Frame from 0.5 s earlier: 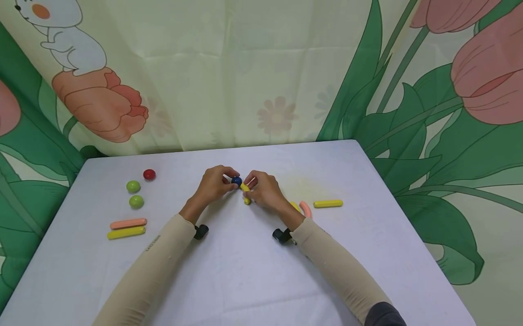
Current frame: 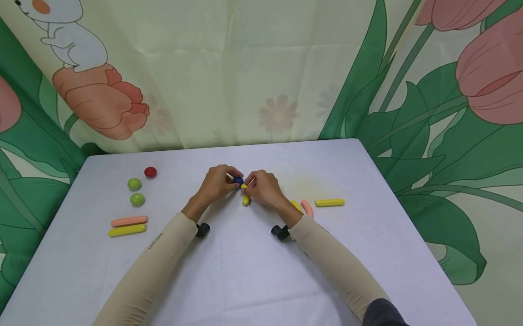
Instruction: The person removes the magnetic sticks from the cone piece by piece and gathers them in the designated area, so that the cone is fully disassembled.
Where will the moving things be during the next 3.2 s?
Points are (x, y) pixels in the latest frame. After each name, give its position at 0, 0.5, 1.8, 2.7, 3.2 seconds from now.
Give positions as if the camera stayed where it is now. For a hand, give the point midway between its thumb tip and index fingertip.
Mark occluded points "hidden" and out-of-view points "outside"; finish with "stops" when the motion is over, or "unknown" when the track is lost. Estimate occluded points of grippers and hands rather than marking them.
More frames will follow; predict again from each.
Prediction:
dark blue ball: (239, 181) (238, 182) (238, 183) (215, 186) (180, 184)
curved yellow magnetic stick: (246, 196) (252, 201) (289, 215) stops
left hand: (242, 182) (243, 183) (242, 185) (219, 186) (183, 185)
right hand: (246, 189) (253, 194) (287, 208) stops

